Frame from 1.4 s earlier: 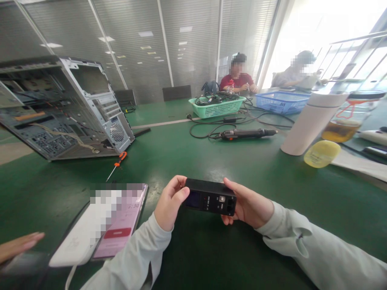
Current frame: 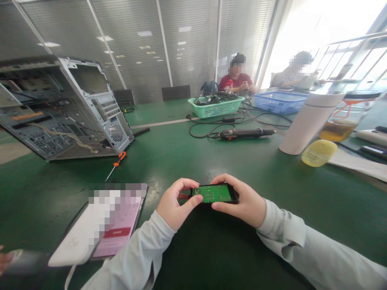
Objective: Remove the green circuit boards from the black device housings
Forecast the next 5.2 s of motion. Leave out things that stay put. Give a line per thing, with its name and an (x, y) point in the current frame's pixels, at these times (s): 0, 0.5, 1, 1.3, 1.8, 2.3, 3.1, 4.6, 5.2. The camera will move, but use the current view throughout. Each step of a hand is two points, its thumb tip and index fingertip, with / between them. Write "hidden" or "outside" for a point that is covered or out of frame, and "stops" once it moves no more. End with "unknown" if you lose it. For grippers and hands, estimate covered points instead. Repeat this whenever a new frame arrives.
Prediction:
black device housing: (215, 195) (215, 197) (214, 201) (214, 203) (212, 210) (227, 175) (220, 182) hidden (372, 196)
green circuit board with display: (212, 193) (211, 195) (208, 198) (205, 201) (183, 182) (176, 179) (186, 182) (188, 185) (192, 191)
left hand: (200, 195)/(196, 190) (200, 193)/(197, 188) (205, 203)/(203, 193) (209, 208)/(202, 198) (177, 172)/(186, 181) (169, 170)/(191, 179) (177, 173)/(197, 182) (184, 178)/(200, 186) (200, 193)/(203, 194)
right hand: (211, 204)/(213, 187) (210, 206)/(212, 193) (211, 208)/(209, 196) (210, 211)/(207, 192) (211, 219)/(205, 190) (228, 162)/(222, 178) (223, 175)/(211, 197) unknown

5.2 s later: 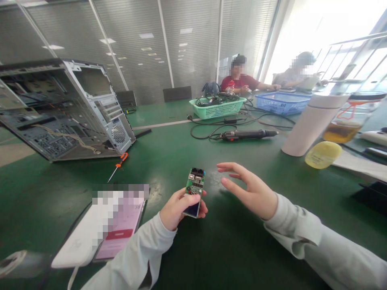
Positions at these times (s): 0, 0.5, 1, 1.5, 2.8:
green circuit board with display: (194, 193) (207, 201) (207, 199) (209, 197) (215, 198)
left hand: (202, 195)/(205, 196) (215, 217)/(206, 204) (207, 211)/(204, 191) (203, 204)/(195, 175) (204, 205)/(202, 175)
right hand: (221, 179)/(217, 167) (210, 200)/(209, 188) (213, 198)/(213, 185) (216, 186)/(215, 192) (220, 192)/(207, 191)

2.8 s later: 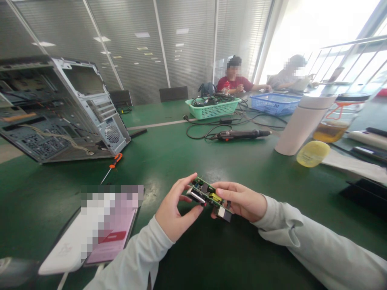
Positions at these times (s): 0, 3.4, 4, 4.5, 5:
black device housing: (366, 198) (301, 176) (202, 188) (200, 188) (209, 192)
green circuit board with display: (209, 198) (302, 169) (200, 186) (198, 187) hidden
left hand: (199, 205)/(196, 176) (188, 199)/(194, 186) (182, 180)/(186, 180) (184, 183)/(187, 183) unknown
right hand: (214, 192)/(202, 191) (310, 186)/(307, 164) (207, 196)/(202, 180) (208, 195)/(203, 177) (208, 181)/(210, 189)

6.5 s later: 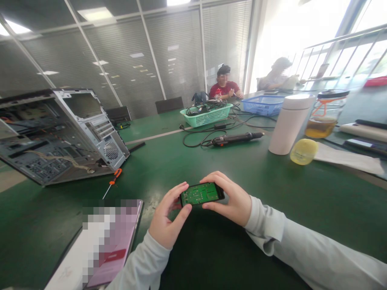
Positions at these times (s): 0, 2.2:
black device housing: (203, 195) (207, 210)
green circuit board with display: (200, 193) (174, 193)
left hand: (189, 204)/(188, 188) (165, 188)/(179, 194)
right hand: (202, 205)/(201, 185) (204, 197)/(202, 191)

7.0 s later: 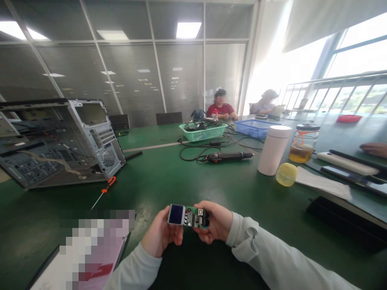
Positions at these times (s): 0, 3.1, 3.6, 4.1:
black device housing: (346, 222) hidden (251, 201) (185, 212)
green circuit board with display: (189, 217) hidden (254, 196) (183, 210)
left hand: (173, 205)/(183, 223) (172, 207)/(177, 204) (171, 207)/(177, 204) unknown

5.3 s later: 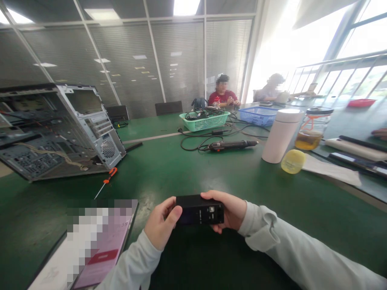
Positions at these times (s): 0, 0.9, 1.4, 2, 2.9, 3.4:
black device housing: (200, 210) (192, 200) (194, 196) (202, 203) (205, 206) (210, 185)
green circuit board with display: hidden (189, 194) (192, 195) (197, 195) (182, 190) (175, 184)
left hand: (182, 203)/(185, 209) (185, 204)/(179, 189) (184, 202)/(179, 194) (190, 208)/(185, 204) (170, 188)/(169, 193) (162, 190)/(164, 192)
right hand: (198, 195)/(199, 209) (196, 204)/(194, 190) (199, 203)/(195, 189) (201, 197)/(204, 177) (201, 189)/(203, 181) (214, 175)/(212, 179)

